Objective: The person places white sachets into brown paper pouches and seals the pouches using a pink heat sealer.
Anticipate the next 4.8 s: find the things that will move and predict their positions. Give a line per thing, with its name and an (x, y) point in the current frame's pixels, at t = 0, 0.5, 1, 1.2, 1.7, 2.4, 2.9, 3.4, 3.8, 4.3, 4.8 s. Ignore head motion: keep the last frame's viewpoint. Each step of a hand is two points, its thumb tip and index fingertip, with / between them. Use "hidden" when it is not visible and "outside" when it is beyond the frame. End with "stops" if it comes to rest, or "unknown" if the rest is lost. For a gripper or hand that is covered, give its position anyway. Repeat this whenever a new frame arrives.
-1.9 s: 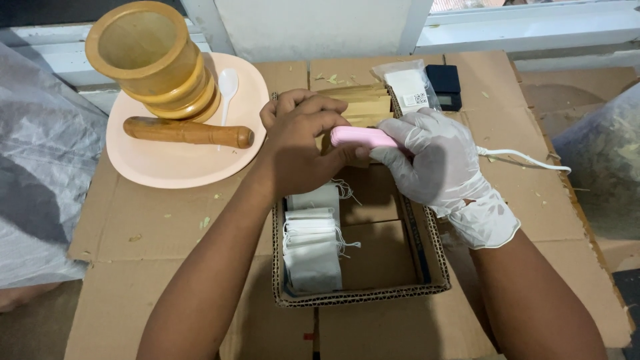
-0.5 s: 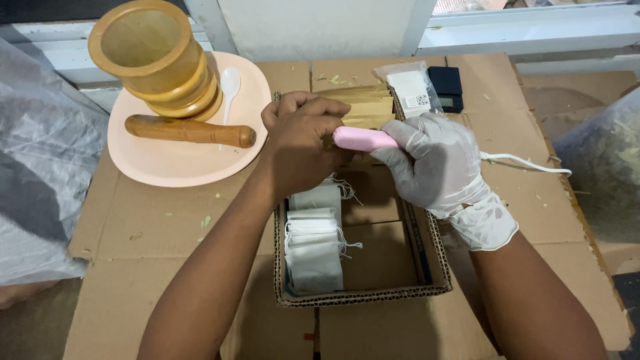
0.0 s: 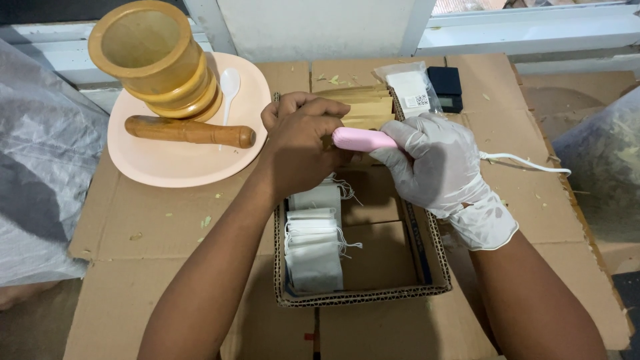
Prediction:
left hand: (358, 154)/(356, 138) (352, 152)/(356, 142) (353, 149)/(358, 141) (347, 153)/(344, 144) stops

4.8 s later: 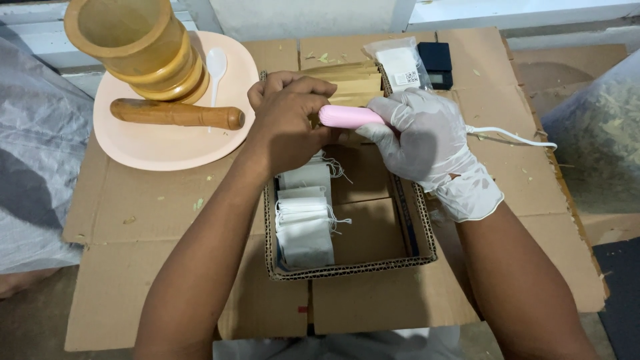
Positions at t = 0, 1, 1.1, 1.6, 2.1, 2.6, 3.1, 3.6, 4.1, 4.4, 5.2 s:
pink heat sealer: (366, 118) (385, 106) (385, 105) (389, 99) (389, 95) (395, 102) (415, 97) (414, 106) (451, 96) (445, 110) (497, 119)
brown paper pouch: (348, 135) (361, 138) (361, 137) (362, 139) (362, 130) stops
left hand: (342, 132)/(334, 124) (346, 130)/(339, 110) (343, 130)/(335, 113) (345, 135)/(341, 128) (353, 135)/(342, 129) (349, 135)/(337, 134) (341, 112)/(335, 108) (368, 125)/(368, 58) (375, 108)/(375, 51) (398, 111)/(408, 51) (501, 117)/(497, 93)
right hand: (360, 122)/(375, 122) (380, 114)/(397, 111) (380, 115)/(398, 111) (384, 109)/(404, 113) (388, 102)/(405, 100) (381, 114)/(400, 81) (396, 112)/(415, 74) (403, 119)/(415, 72) (443, 113)/(458, 55) (441, 124)/(457, 72) (500, 114)/(536, 132)

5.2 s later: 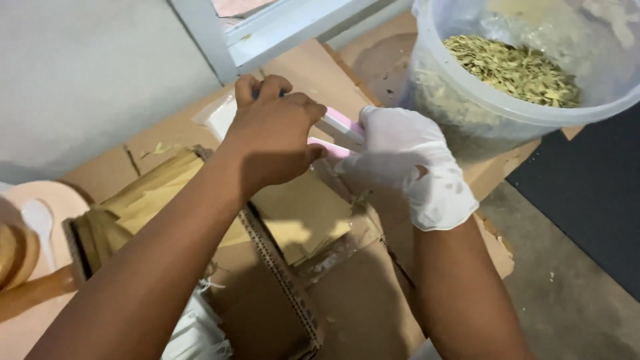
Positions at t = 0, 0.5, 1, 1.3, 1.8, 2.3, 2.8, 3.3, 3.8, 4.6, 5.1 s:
pink heat sealer: (340, 140) (345, 142) (384, 158) stops
brown paper pouch: (228, 228) (228, 228) (228, 228) (205, 219) (180, 210) (157, 223) (191, 220) (187, 225) (183, 230) (173, 239) (169, 241)
left hand: (329, 151)/(318, 124) (325, 153)/(329, 129) (170, 201)/(176, 190) (159, 217)/(182, 198) (144, 242)/(132, 216) (103, 230)/(128, 201) (136, 226)/(162, 214) (149, 241)/(147, 233) (139, 253)/(140, 252) (138, 262)/(139, 252) (151, 254)/(144, 244)
right hand: (322, 153)/(368, 148) (330, 160)/(362, 139) (214, 190)/(202, 153) (183, 211)/(161, 174) (179, 188)/(177, 164) (160, 223)/(143, 177) (203, 205)/(183, 191) (213, 220)/(204, 192) (224, 234)/(195, 184) (223, 234)/(188, 185) (227, 238)/(190, 188)

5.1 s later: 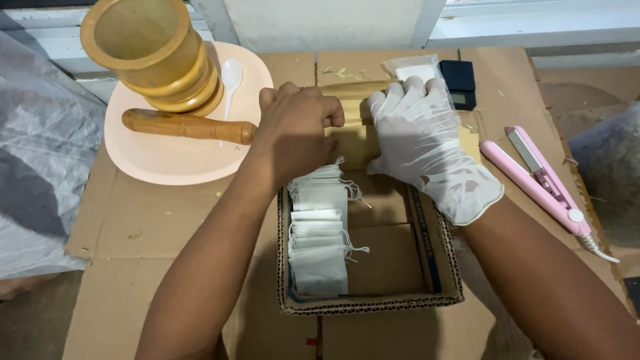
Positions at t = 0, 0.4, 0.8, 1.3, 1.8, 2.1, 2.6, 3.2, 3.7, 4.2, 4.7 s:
brown paper pouch: (355, 144) (363, 144) (363, 144) (364, 143) (364, 140) (367, 139) (365, 136) (361, 136) (363, 135) (362, 135) (385, 125)
left hand: (333, 146)/(334, 135) (337, 132)/(337, 126) (335, 134)/(346, 135) (335, 136)/(360, 100) (340, 145)/(335, 122) (339, 146)/(334, 124) (332, 133)/(333, 120) (332, 132)/(338, 119) (330, 137)/(335, 130) (332, 133)/(338, 120) (319, 143)/(354, 112)
right hand: (375, 172)/(387, 112) (377, 144)/(392, 104) (382, 179)/(373, 171) (361, 204)/(364, 182) (370, 199)/(377, 179) (371, 193)/(383, 192) (376, 198)/(366, 187) (389, 169)/(364, 156) (388, 173)/(368, 162) (394, 157)/(375, 142) (383, 147)/(368, 130)

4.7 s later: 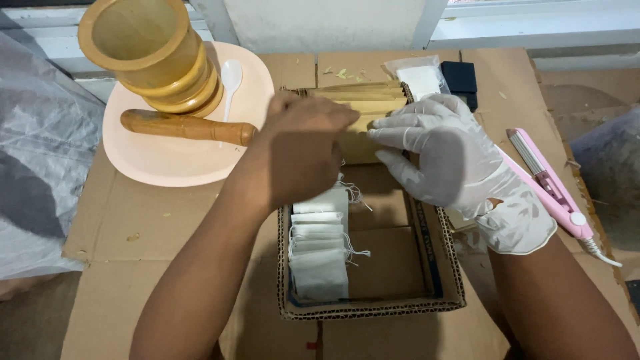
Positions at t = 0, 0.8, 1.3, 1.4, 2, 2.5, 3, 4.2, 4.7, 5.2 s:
left hand: (317, 148)/(353, 117) (379, 190)/(388, 157) (377, 184)/(381, 162) (363, 181)/(384, 148) (277, 175)/(289, 188) (279, 178)/(313, 175) (283, 165)/(297, 169) (301, 162)/(301, 178) (312, 174)/(314, 180) (314, 172)/(319, 182)
right hand: (382, 152)/(367, 134) (401, 165)/(395, 141) (439, 176)/(435, 158) (419, 188)/(416, 160) (348, 175)/(334, 167) (339, 170)/(323, 164) (339, 181)/(332, 167) (350, 186)/(331, 159) (350, 187)/(333, 164) (346, 191)/(332, 173)

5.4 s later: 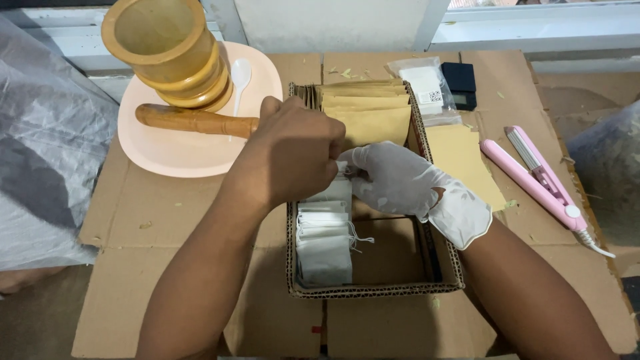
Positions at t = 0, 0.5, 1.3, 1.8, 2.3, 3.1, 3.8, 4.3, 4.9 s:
white drawstring sachet: (340, 166) (346, 145) (337, 147) (353, 119) (361, 123) (372, 144) (367, 144) (369, 144) (383, 143)
left hand: (325, 163)/(329, 170) (324, 129)/(346, 128) (332, 141)/(339, 124) (349, 108)/(356, 91) (365, 110)/(356, 93) (363, 139)/(362, 127) (357, 137)/(354, 117) (363, 141)/(370, 116) (384, 199)/(388, 125)
right hand: (353, 187)/(339, 168) (357, 181)/(340, 171) (349, 182)/(328, 172) (355, 181)/(336, 153) (379, 160)/(384, 171) (390, 135)/(377, 111) (386, 122)/(380, 103) (381, 133)/(379, 116) (401, 161)/(399, 139)

